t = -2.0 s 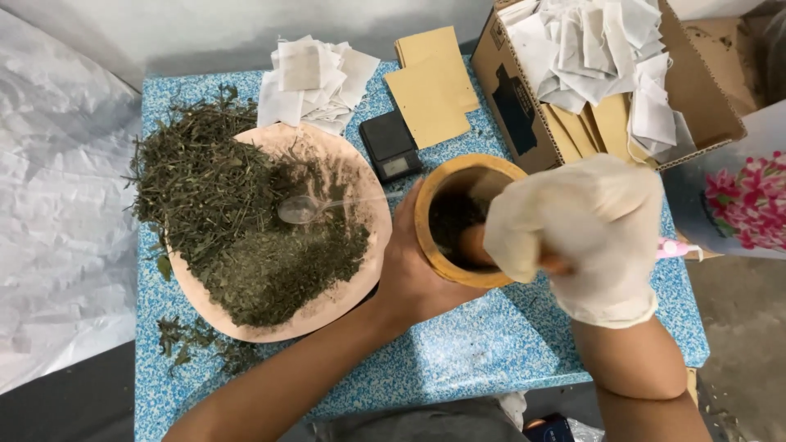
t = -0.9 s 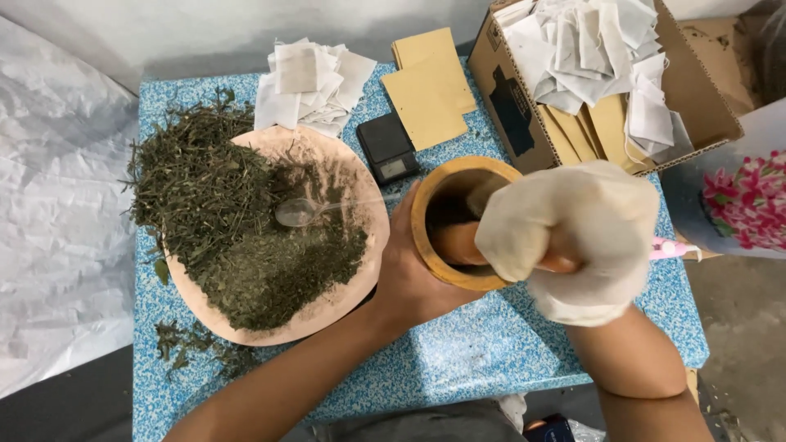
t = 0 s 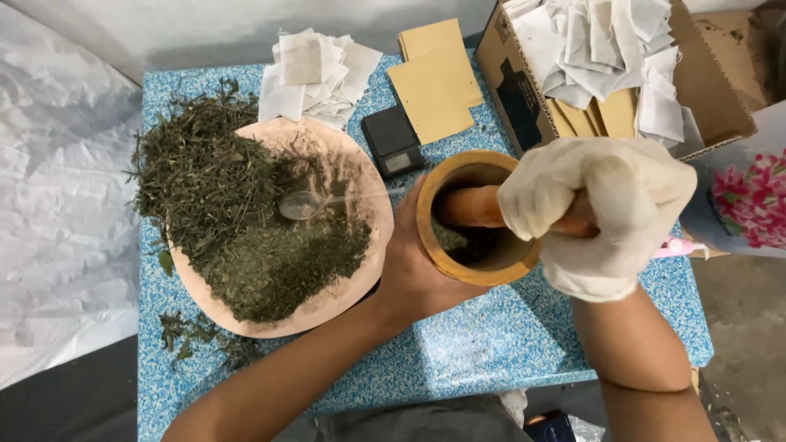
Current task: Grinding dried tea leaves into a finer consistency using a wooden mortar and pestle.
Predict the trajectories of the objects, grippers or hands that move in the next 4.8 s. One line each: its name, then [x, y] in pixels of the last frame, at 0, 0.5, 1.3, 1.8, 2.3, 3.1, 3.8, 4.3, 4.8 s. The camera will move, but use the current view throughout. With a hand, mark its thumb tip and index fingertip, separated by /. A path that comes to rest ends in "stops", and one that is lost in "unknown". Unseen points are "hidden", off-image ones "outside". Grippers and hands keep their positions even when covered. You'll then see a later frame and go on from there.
wooden pestle: [518, 211] [527, 227] [535, 219] [529, 211] [500, 213] [519, 226] [534, 220] [520, 206] [509, 216]
right hand: [527, 204]/[585, 226] [547, 235]/[560, 249] [575, 219]/[558, 235] [538, 157]/[525, 201] [535, 178]/[534, 182] [550, 206]/[545, 229] [569, 235]/[555, 237] [528, 199]/[555, 205] [512, 221]/[563, 240]

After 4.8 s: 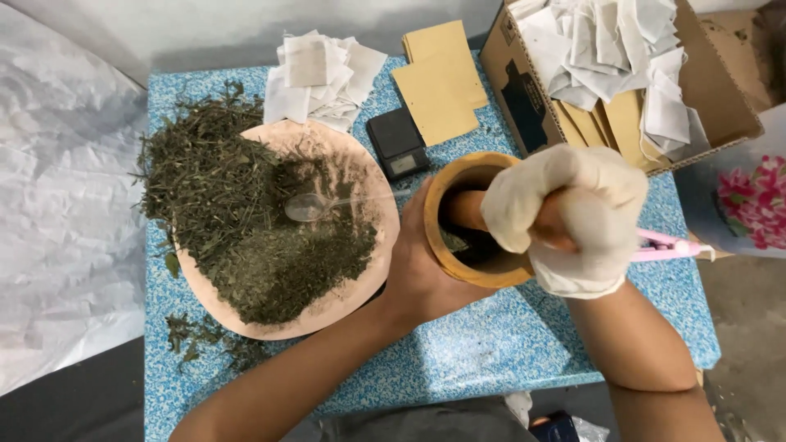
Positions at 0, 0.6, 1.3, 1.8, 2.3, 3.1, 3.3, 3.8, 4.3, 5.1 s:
wooden pestle: [516, 217] [544, 222] [572, 216] [511, 218] [529, 213] [546, 255] [531, 231] [524, 225] [541, 222] [543, 233]
left hand: [513, 282]/[428, 188] [507, 280]/[427, 185] [501, 277]/[423, 183] [505, 281]/[426, 187] [511, 277]/[433, 183] [502, 282]/[426, 187] [510, 282]/[444, 179] [511, 287]/[448, 179] [507, 285]/[433, 179] [506, 279]/[431, 183]
right hand: [519, 222]/[570, 241] [589, 208]/[593, 235] [579, 238]/[598, 229] [544, 197]/[547, 214] [543, 215]/[554, 188] [499, 268]/[511, 236] [486, 253]/[494, 213] [481, 252]/[486, 220] [495, 235]/[504, 203] [494, 223]/[504, 221]

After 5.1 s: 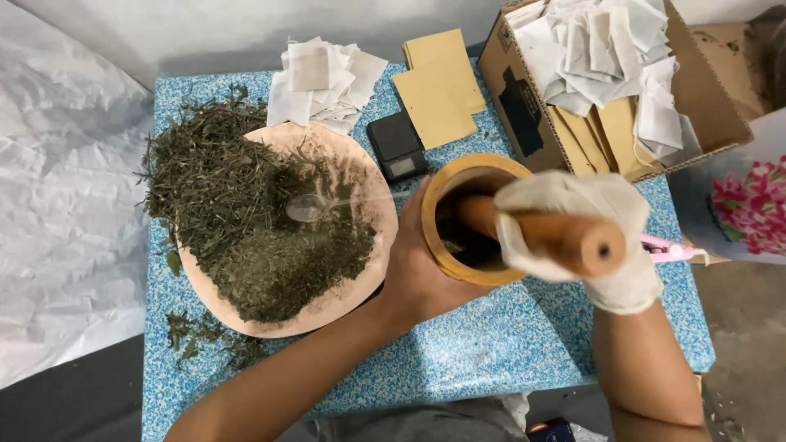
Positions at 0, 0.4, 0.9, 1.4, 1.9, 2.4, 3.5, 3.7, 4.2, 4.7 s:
wooden pestle: [540, 231] [548, 251] [551, 261] [556, 247] [545, 231] [567, 244] [559, 239] [557, 237] [554, 246] [554, 224]
left hand: [505, 278]/[433, 183] [502, 283]/[425, 185] [500, 282]/[429, 186] [501, 289]/[435, 185] [499, 274]/[433, 188] [500, 285]/[430, 187] [451, 221]/[469, 181] [498, 281]/[429, 187] [498, 287]/[434, 187] [504, 277]/[439, 189]
right hand: [493, 222]/[503, 219] [515, 219]/[510, 220] [508, 236]/[510, 248] [506, 240]/[516, 228] [505, 231]/[510, 208] [526, 213]/[531, 214] [519, 219]/[528, 220] [522, 227]/[525, 222] [511, 218]/[514, 216] [516, 238]/[520, 208]

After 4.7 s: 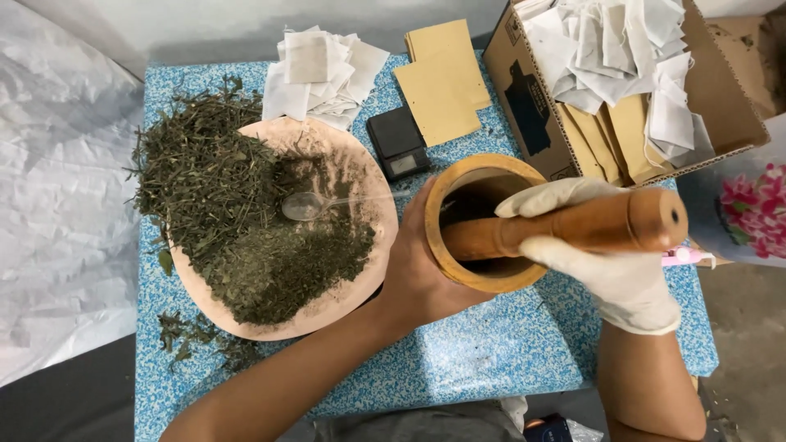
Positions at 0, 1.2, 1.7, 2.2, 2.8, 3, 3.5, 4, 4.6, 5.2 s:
wooden pestle: [565, 230] [462, 256] [484, 161] [547, 177] [572, 233] [562, 263] [442, 246] [509, 165] [573, 236] [459, 271]
left hand: [509, 282]/[443, 190] [429, 197]/[474, 184] [436, 179]/[522, 195] [506, 283]/[444, 186] [504, 284]/[435, 184] [513, 286]/[447, 180] [479, 240]/[453, 183] [508, 284]/[439, 178] [507, 286]/[440, 186] [465, 247]/[439, 181]
right hand: [524, 244]/[528, 212] [432, 240]/[415, 234] [442, 137]/[465, 69] [536, 132]/[585, 70] [611, 257]/[676, 213] [573, 312]/[646, 288] [386, 261]/[392, 248] [487, 71]/[490, 82] [631, 231]/[635, 257] [380, 287]/[397, 294]

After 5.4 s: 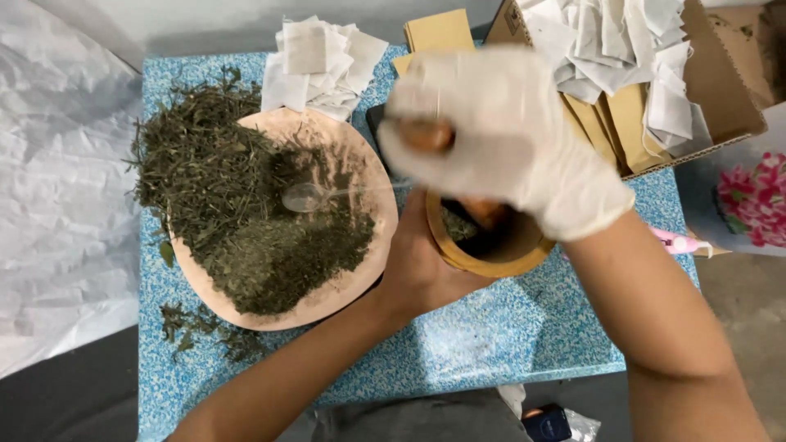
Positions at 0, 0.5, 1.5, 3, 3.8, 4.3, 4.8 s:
wooden pestle: [454, 169] [567, 169] [441, 213] hidden [561, 200] [520, 257] [448, 187]
left hand: [473, 224]/[482, 166] [512, 267]/[450, 167] [477, 237]/[436, 171] [496, 248]/[449, 176] [511, 269]/[447, 168] [505, 275]/[440, 168] [504, 274]/[476, 181]
right hand: [387, 122]/[423, 156] [618, 97]/[613, 99] [359, 191]/[411, 224] [334, 192]/[395, 179] [677, 122]/[634, 171] [596, 311]/[558, 331] [354, 149]/[408, 190]

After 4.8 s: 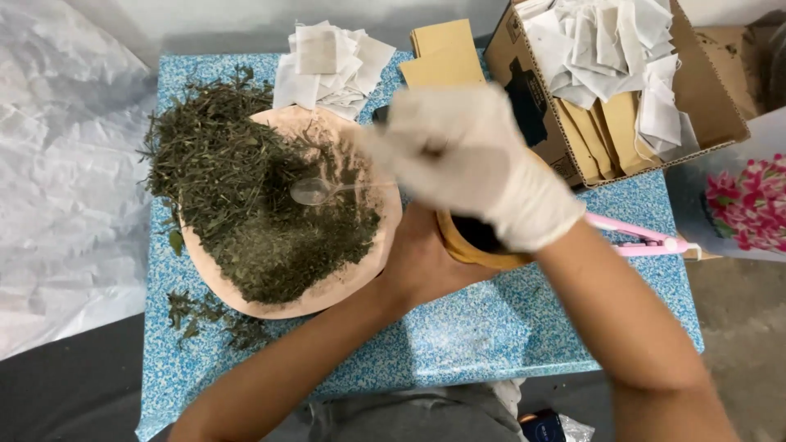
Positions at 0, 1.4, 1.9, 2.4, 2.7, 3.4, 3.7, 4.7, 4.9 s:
wooden pestle: [452, 174] [477, 226] [501, 147] [562, 215] [502, 241] [513, 151] [561, 188] [534, 176] [526, 183]
left hand: [502, 264]/[476, 176] [483, 255]/[440, 161] [509, 265]/[457, 156] [508, 262]/[451, 157] [493, 243]/[443, 164] [509, 263]/[448, 164] [509, 261]/[453, 165] [513, 258]/[456, 156] [507, 250]/[446, 159]
right hand: [366, 136]/[414, 179] [403, 305]/[466, 294] [466, 37]/[483, 95] [679, 198]/[627, 221] [438, 314]/[516, 314] [480, 31]/[503, 94] [661, 134]/[621, 172] [493, 173]/[552, 200] [482, 187]/[491, 168]

